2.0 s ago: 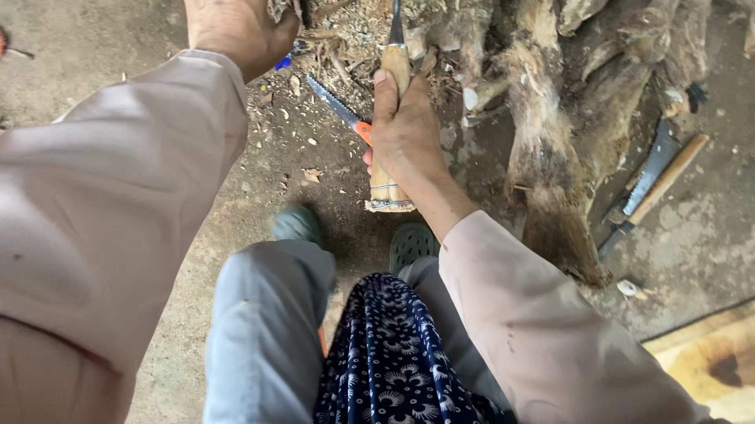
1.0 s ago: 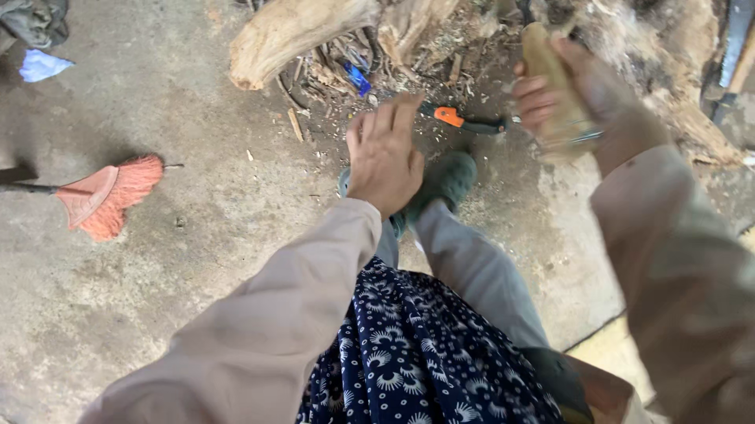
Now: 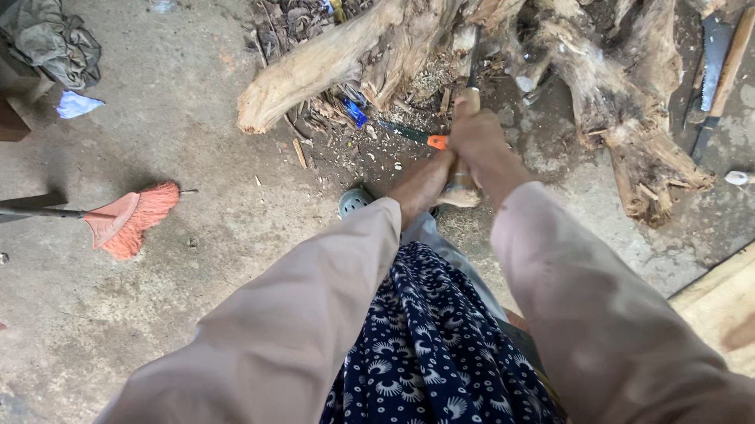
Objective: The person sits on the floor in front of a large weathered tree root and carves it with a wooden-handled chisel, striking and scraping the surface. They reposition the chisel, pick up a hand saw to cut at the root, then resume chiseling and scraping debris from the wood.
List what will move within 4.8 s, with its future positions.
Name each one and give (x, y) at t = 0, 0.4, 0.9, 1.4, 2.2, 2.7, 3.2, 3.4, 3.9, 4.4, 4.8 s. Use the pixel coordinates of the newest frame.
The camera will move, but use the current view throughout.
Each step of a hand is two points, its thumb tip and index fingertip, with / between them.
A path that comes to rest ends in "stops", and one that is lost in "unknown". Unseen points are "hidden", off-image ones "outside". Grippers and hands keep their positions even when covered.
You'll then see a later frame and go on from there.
wooden-handled chisel: (470, 99) (475, 92) (468, 91) (482, 101) (452, 98) (533, 75) (480, 84) (542, 69) (499, 113) (454, 163) (416, 198)
left hand: (455, 153)/(465, 176) (477, 163)/(481, 183) (474, 148)/(475, 162) (529, 185)/(522, 194) (448, 183)/(433, 170) (608, 132)/(556, 103) (481, 176)/(444, 162) (490, 196)/(463, 179) (425, 209)/(408, 194) (395, 215)/(394, 216) (417, 207)/(423, 240)
right hand: (467, 95)/(459, 130) (481, 80)/(461, 117) (469, 71)/(444, 106) (466, 87)/(476, 127) (436, 85)/(448, 113) (501, 76)/(495, 101) (470, 65)/(459, 97) (526, 50)/(505, 83) (498, 96)/(488, 126) (439, 177)/(441, 179) (421, 212)/(402, 209)

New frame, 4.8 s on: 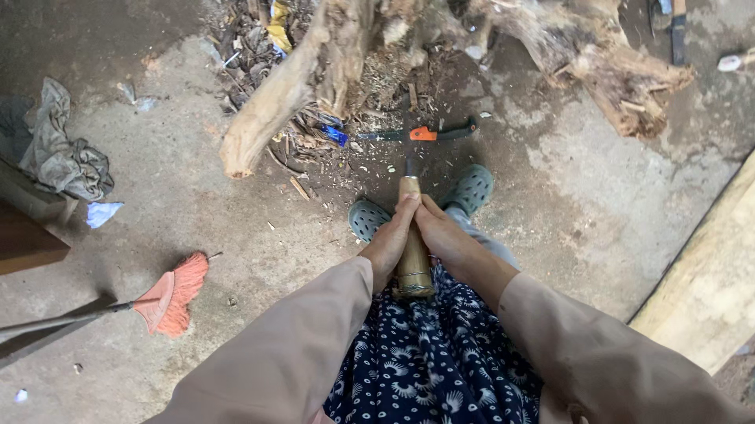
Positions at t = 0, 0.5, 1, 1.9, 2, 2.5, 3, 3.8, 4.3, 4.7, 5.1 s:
wooden-handled chisel: (409, 188) (420, 222) (469, 228) (437, 247) (438, 247) (441, 229) (463, 172) outside outside outside outside
orange and black folding saw: (422, 134) (422, 134) (422, 134) (416, 141) (416, 143) (425, 168) (566, 113) outside outside outside outside
left hand: (411, 195)/(430, 225) (444, 248)/(435, 253) (478, 264)/(458, 255) (444, 279)/(432, 270) (444, 280)/(433, 271) (453, 261)/(439, 254) (481, 213)/(460, 204) (399, 12)/(371, 1) outside outside outside
right hand: (417, 199)/(401, 203) (485, 236)/(475, 247) (515, 171)/(520, 176) (461, 158)/(459, 146) (461, 157)/(457, 146) (448, 205)/(455, 194) (592, 169)/(576, 170) outside outside outside outside

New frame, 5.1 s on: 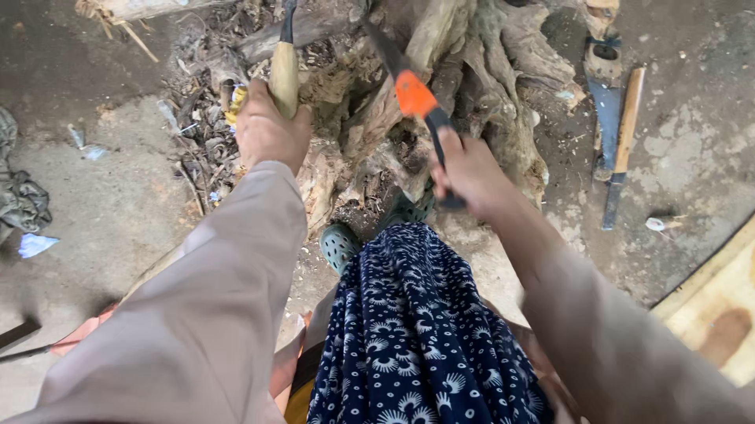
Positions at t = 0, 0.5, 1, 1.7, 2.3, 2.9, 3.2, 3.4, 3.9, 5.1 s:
wooden-handled chisel: (284, 53) (284, 57) (292, 60) (287, 60) (286, 58) (287, 63) (287, 60) (284, 56) (287, 57) (298, 61)
orange and black folding saw: (414, 94) (402, 84) (400, 82) (430, 142) (400, 83) (432, 139) (398, 83) (399, 76) (409, 105) (433, 165)
left hand: (305, 112)/(270, 99) (301, 113)/(267, 97) (302, 116)/(271, 96) (306, 110)/(265, 101) (313, 115)/(262, 96) (316, 118)/(264, 101) (313, 117)/(263, 101) (313, 113)/(260, 94) (313, 112)/(260, 89) (322, 117)/(273, 94)
right hand: (444, 133)/(435, 161) (428, 127)/(426, 153) (425, 130)/(423, 156) (461, 190)/(457, 213) (423, 128)/(420, 158) (458, 180)/(453, 200) (426, 119)/(424, 136) (430, 109)/(426, 117) (424, 148)/(441, 157) (449, 214)/(459, 226)

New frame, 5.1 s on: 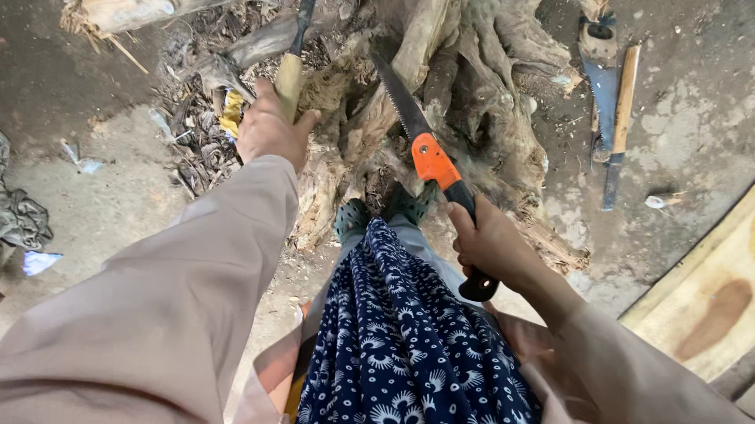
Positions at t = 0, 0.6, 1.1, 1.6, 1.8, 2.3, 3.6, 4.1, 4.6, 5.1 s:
wooden-handled chisel: (290, 62) (275, 46) (278, 49) (282, 46) (284, 45) (287, 48) (296, 58) stops
orange and black folding saw: (433, 160) (399, 94) (396, 81) (399, 87) (427, 146) (421, 116) (419, 140) (418, 147) (400, 106) (401, 102)
left hand: (318, 117)/(267, 98) (300, 106)/(246, 80) (305, 106)/(238, 69) (309, 102)/(259, 79) (306, 104)/(258, 81) (311, 107)/(262, 85) (319, 111)/(273, 92) stops
right hand: (452, 208)/(462, 219) (414, 139)/(421, 162) (409, 122)/(415, 147) (414, 132)/(418, 161) (437, 175)/(439, 194) (438, 153)/(443, 172) (433, 181)/(440, 193) (424, 184)/(427, 198) (411, 156)/(418, 176) (410, 149)/(428, 158)

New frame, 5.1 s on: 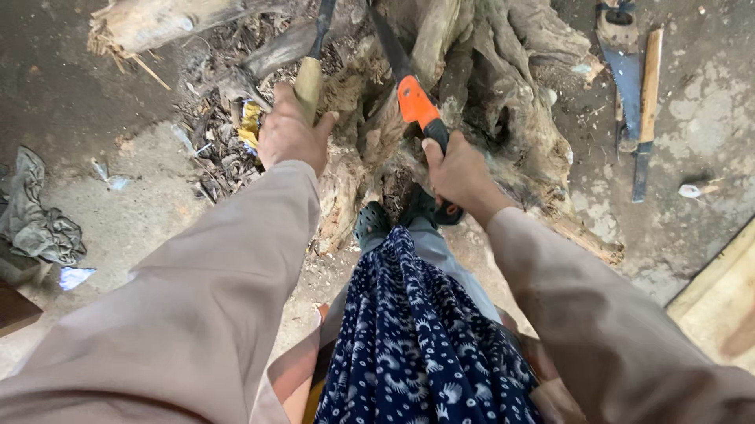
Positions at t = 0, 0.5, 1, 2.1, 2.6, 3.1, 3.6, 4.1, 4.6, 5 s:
wooden-handled chisel: (310, 66) (311, 64) (311, 63) (365, 125) (408, 168) (410, 103) (483, 110) (514, 171) (534, 155) (527, 82)
orange and black folding saw: (416, 102) (413, 90) (463, 119) (485, 168) (457, 138) (429, 84) (480, 75) (498, 140) (517, 126) (509, 58)
left hand: (334, 119)/(290, 100) (333, 117)/(289, 100) (334, 113)/(291, 98) (367, 166)/(350, 156) (429, 201)/(418, 203) (447, 162)/(424, 142) (491, 183)/(446, 163) (523, 241)/(487, 215) (540, 221)/(510, 200) (508, 147)/(488, 128)
right hand: (428, 149)/(446, 157) (424, 138)/(438, 149) (479, 174)/(487, 186) (491, 218)/(476, 221) (457, 210)/(451, 194) (474, 177)/(451, 164) unknown

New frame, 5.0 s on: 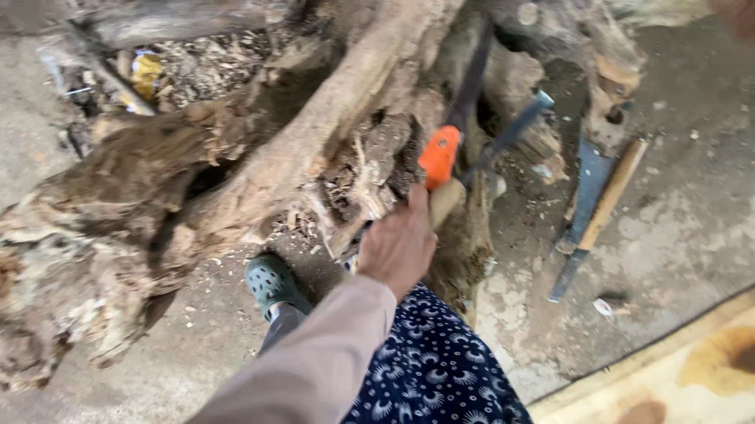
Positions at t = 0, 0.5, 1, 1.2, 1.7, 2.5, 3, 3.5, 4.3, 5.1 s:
wooden-handled chisel: (453, 191) (454, 120) (448, 75) (453, 69) (449, 84) stops
orange and black folding saw: (439, 155) (456, 98) (459, 108) stops
black-handled machete: hidden (634, 130) (503, 150) (498, 151) (547, 140) (449, 163) (503, 133) (485, 112) (310, 108) (506, 111)
left hand: (430, 230)/(416, 201) (438, 159)/(412, 127) (433, 121)/(420, 90) (426, 132)/(436, 79) (411, 168)/(421, 126) (146, 292)/(84, 261) (177, 286)/(88, 253) (178, 299)/(95, 250) (175, 300)/(102, 245) (171, 298)/(101, 241)
right hand: (650, 49)/(672, 50) (545, 244)/(541, 246) (440, 282)/(444, 292) (450, 288)/(456, 279) (529, 250)/(531, 234) (429, 186)/(410, 209) (465, 103)/(453, 127) (442, 109)/(426, 133) (318, 172)/(327, 180) (462, 108)/(442, 133)

